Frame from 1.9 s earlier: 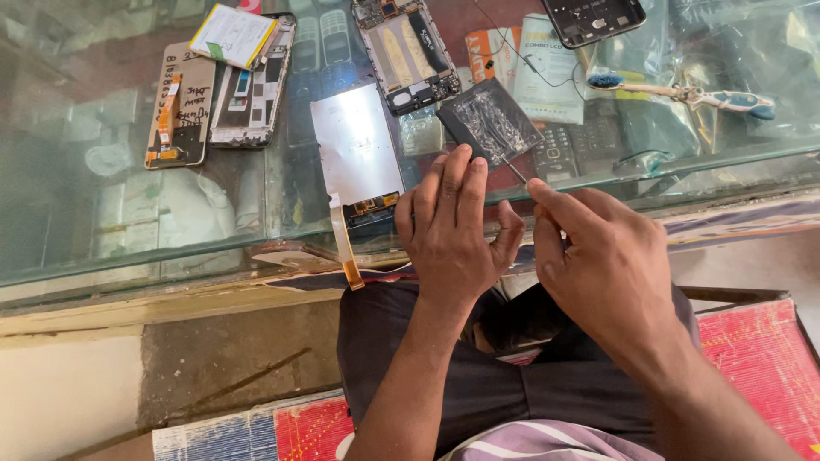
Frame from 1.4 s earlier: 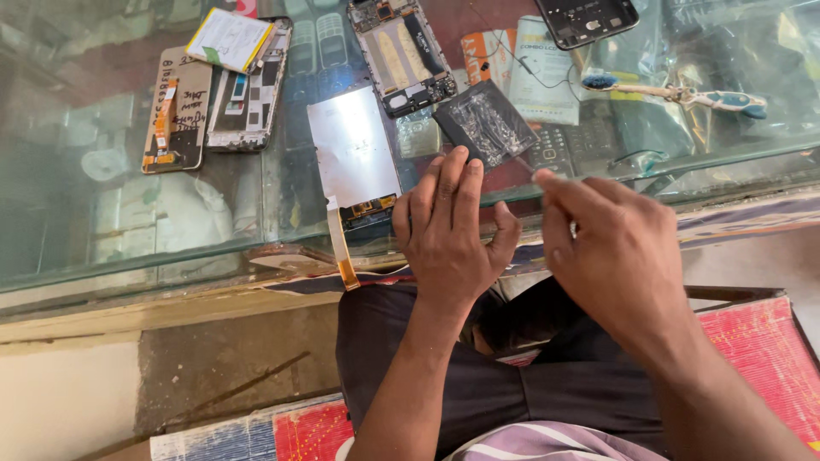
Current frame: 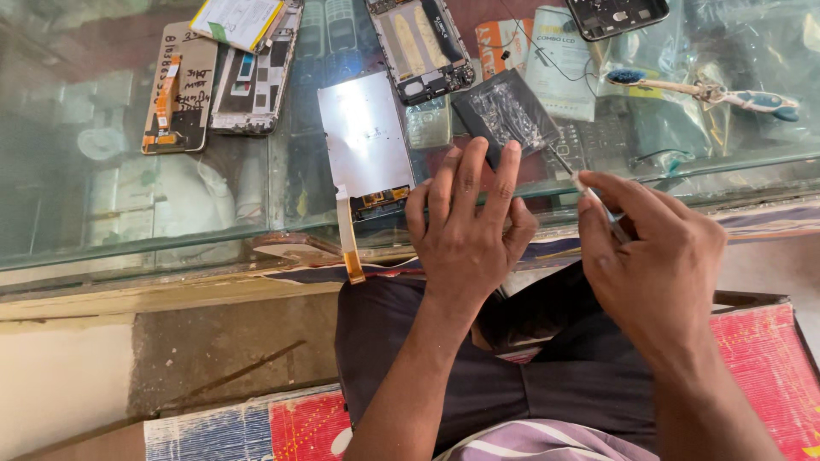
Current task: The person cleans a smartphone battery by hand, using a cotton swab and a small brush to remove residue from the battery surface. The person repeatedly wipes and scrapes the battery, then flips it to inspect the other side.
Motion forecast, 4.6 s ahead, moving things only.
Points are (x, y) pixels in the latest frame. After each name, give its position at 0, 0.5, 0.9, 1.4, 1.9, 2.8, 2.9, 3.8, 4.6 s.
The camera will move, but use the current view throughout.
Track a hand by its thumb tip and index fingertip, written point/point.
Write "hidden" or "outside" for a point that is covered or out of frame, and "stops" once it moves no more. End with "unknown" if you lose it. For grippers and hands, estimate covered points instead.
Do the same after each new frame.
white precision screwdriver: (593, 199) (574, 170) (578, 169) (565, 177) (555, 181) (553, 181) (556, 177) stops
left hand: (512, 193)/(512, 145) (539, 195)/(516, 146) stops
right hand: (585, 195)/(587, 168) (571, 191)/(569, 159) (577, 195)/(573, 170) (568, 201)/(563, 173) (569, 196)/(562, 164) (567, 211)/(562, 180) (561, 207)/(558, 174) (563, 200)/(556, 170) (571, 204)/(562, 162)

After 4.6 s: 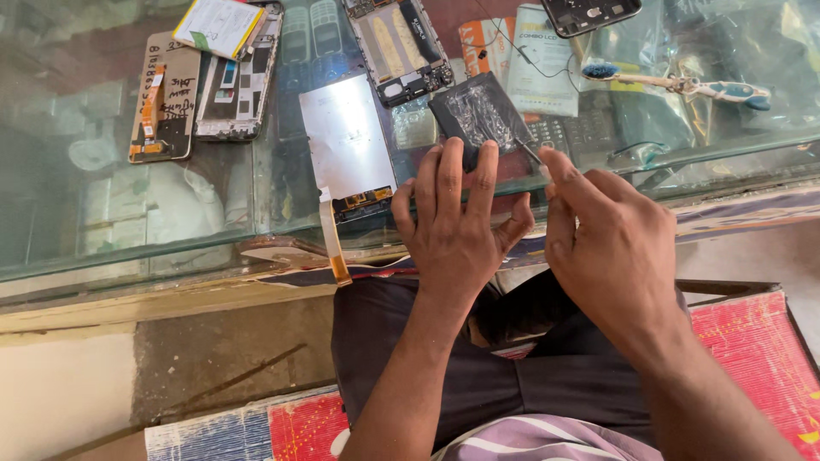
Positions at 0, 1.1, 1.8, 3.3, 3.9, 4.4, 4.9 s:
white precision screwdriver: (546, 173) (533, 151) (509, 176) (519, 167) (572, 140) (593, 103) (597, 104)
left hand: (527, 191)/(486, 146) (526, 191)/(486, 144) (527, 197)/(485, 146) (522, 189)/(479, 149) (519, 192)/(473, 148) (518, 191)/(468, 149) (520, 193)/(470, 154)
right hand: (556, 198)/(544, 157) (546, 194)/(529, 154) (543, 200)/(523, 155) (543, 207)/(526, 165) (593, 145)/(560, 124) (542, 154)/(523, 149) (537, 143)/(518, 147)

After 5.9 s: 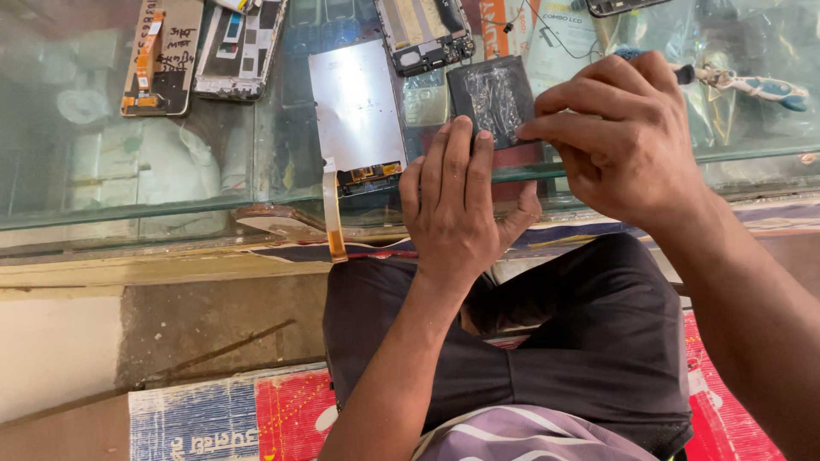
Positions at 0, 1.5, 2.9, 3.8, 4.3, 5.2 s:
black smartphone battery: (492, 104) (490, 105) (495, 105) (500, 170) (559, 220) (552, 222)
white precision screwdriver: (628, 87) (668, 54) stops
blue and white toothbrush: (715, 78) (796, 3) (558, 107) (787, 76) (800, 16) (800, 16)
left hand: (532, 181)/(485, 136) (509, 181)/(480, 140) (511, 184)/(472, 161) (519, 203)/(535, 176) (523, 263)/(494, 219) (511, 230)/(523, 208)
right hand: (559, 131)/(532, 130) (817, 20)/(784, 31) (528, 144)/(514, 102) (786, 96)/(785, 75) (717, 228)/(758, 137) (574, 250)/(564, 199)

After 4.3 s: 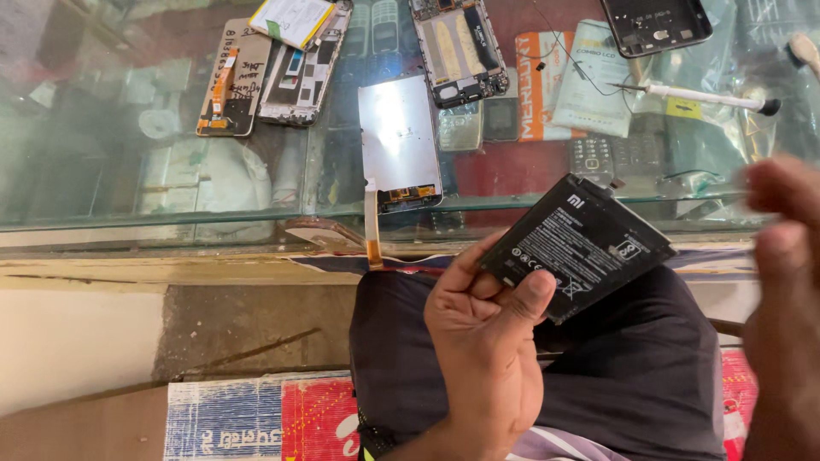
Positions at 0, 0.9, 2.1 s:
left hand: (540, 287)/(514, 244) (529, 255)/(543, 235) (548, 242)/(538, 214)
right hand: (734, 267)/(780, 180) (593, 278)/(585, 228) (575, 282)/(556, 226)

